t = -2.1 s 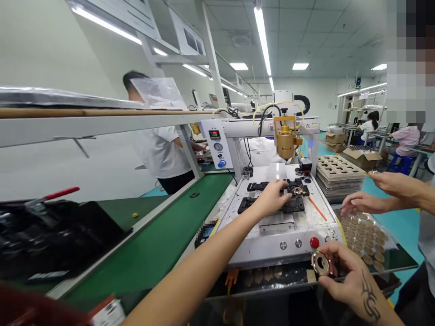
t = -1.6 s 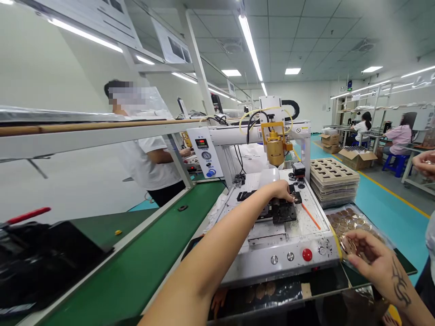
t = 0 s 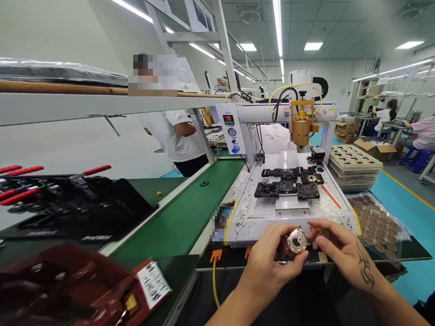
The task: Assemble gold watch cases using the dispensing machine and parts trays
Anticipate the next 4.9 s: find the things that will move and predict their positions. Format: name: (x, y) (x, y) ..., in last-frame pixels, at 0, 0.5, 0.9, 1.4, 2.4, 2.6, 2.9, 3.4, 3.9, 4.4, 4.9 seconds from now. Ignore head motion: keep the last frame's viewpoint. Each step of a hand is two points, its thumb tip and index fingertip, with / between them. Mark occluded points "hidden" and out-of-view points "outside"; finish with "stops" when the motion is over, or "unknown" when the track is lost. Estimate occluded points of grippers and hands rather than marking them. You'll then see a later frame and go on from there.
gold watch case: (296, 241) (297, 256) (298, 260) (300, 261) (277, 265) (289, 267) (292, 281) (292, 286) (291, 287) (293, 264) (286, 276)
round bronze disc insert: hidden hidden hidden hidden hidden hidden hidden hidden hidden (325, 261) (310, 272)
left hand: (300, 251)/(299, 233) (305, 268)/(299, 248) (311, 277)/(298, 251) (317, 283)/(301, 255) (281, 276)/(278, 260) (292, 282)/(292, 267) (295, 295)/(297, 274) (295, 304)/(297, 283) (293, 303)/(294, 285) (297, 273)/(296, 261) (298, 292)/(289, 265)
right hand: (317, 236)/(308, 224) (309, 259)/(301, 246) (311, 262)/(303, 250) (312, 264)/(305, 253) (344, 229)/(349, 228) (312, 256)/(303, 255) (301, 261)/(295, 258) (299, 267)/(294, 260) (310, 290)/(303, 293) (326, 261)/(323, 255) (310, 265)/(314, 273)

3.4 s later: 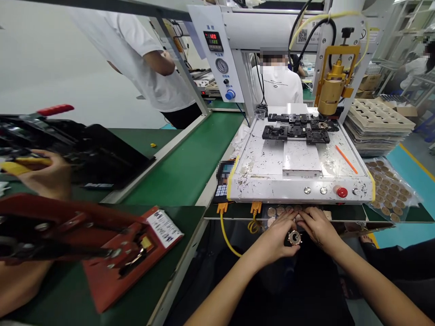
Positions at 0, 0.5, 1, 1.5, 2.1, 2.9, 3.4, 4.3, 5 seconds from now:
gold watch case: (294, 237) (293, 239) (296, 221) (293, 236) (296, 245) (299, 248) (300, 248) (295, 240) (290, 245)
round bronze disc insert: hidden hidden (329, 222) (316, 232) (312, 244) (300, 249) (301, 250) hidden hidden
left hand: (296, 250)/(299, 235) (294, 250)/(296, 237) (299, 228)/(299, 218) (305, 251)/(294, 224) (291, 245)/(297, 230) (295, 249)/(301, 231) (296, 250)/(303, 233) (293, 248)/(291, 222) (292, 250)/(293, 248)
right hand: (301, 222)/(296, 216) (310, 241)/(303, 242) (331, 222)/(327, 216) (318, 227)/(319, 232) (314, 236)/(320, 247) (304, 242)/(311, 253) (305, 243)/(311, 253) (298, 243)/(296, 243) (290, 245)/(292, 247)

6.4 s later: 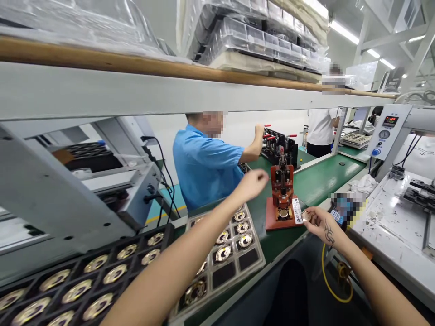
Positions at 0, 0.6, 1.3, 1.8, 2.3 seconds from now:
gold watch case: (307, 216) (285, 227) (305, 232) (313, 243) (298, 220)
round bronze disc insert: hidden (285, 227) (306, 232) (314, 243) (298, 219)
left hand: (276, 188)/(272, 193) (274, 210)/(272, 212) outside (283, 304)/(272, 295) (259, 309)/(240, 296)
right hand: (304, 220)/(302, 213) (283, 210)/(284, 206) (304, 237)/(305, 226) (312, 251)/(311, 239) (296, 225)/(295, 219)

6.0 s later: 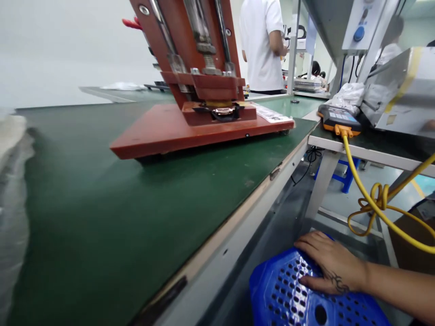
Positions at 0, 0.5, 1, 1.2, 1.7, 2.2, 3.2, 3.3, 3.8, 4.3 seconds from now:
gold watch case: hidden hidden (327, 303) outside hidden hidden hidden hidden hidden hidden
round bronze disc insert: hidden hidden (327, 303) outside hidden hidden hidden hidden hidden hidden
blue plastic stool: (309, 297) (336, 325) outside hidden hidden hidden hidden hidden hidden hidden
right hand: (303, 286)/(292, 247) (321, 318)/(311, 278) outside (383, 289)/(366, 315) unknown

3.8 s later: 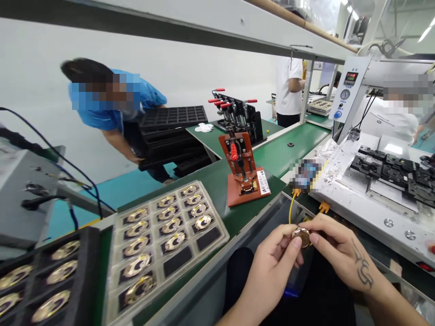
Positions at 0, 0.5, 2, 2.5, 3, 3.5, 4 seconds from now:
gold watch case: (302, 237) (323, 230) (321, 235) (319, 235) (316, 240) (310, 240) (311, 235)
round bronze disc insert: (302, 237) (324, 230) (321, 235) (320, 235) (317, 241) (310, 240) (311, 235)
left hand: (303, 236)/(306, 241) (324, 230)/(322, 232) (315, 231)/(314, 234) (319, 230)/(316, 235) (318, 219)/(309, 241) (306, 213)/(306, 240) (303, 215)/(307, 221)
right hand: (310, 235)/(297, 231) (329, 229)/(322, 228) (328, 234)/(322, 234) (326, 232)/(318, 234) (319, 238)/(313, 245) (316, 236)/(309, 243) (318, 229)/(311, 233)

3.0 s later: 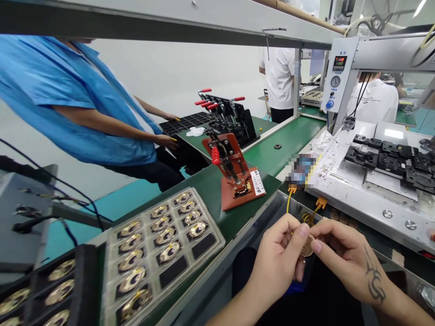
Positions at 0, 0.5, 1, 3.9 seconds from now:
gold watch case: (307, 244) (299, 244) (302, 238) (120, 308)
round bronze disc insert: (307, 245) (299, 244) (302, 238) hidden
left hand: (307, 222)/(300, 245) (294, 216)/(297, 243) (291, 218)/(298, 223) (134, 303)/(130, 308)
right hand: (308, 242)/(304, 249) (305, 241)/(299, 248) (308, 232)/(302, 235) unknown

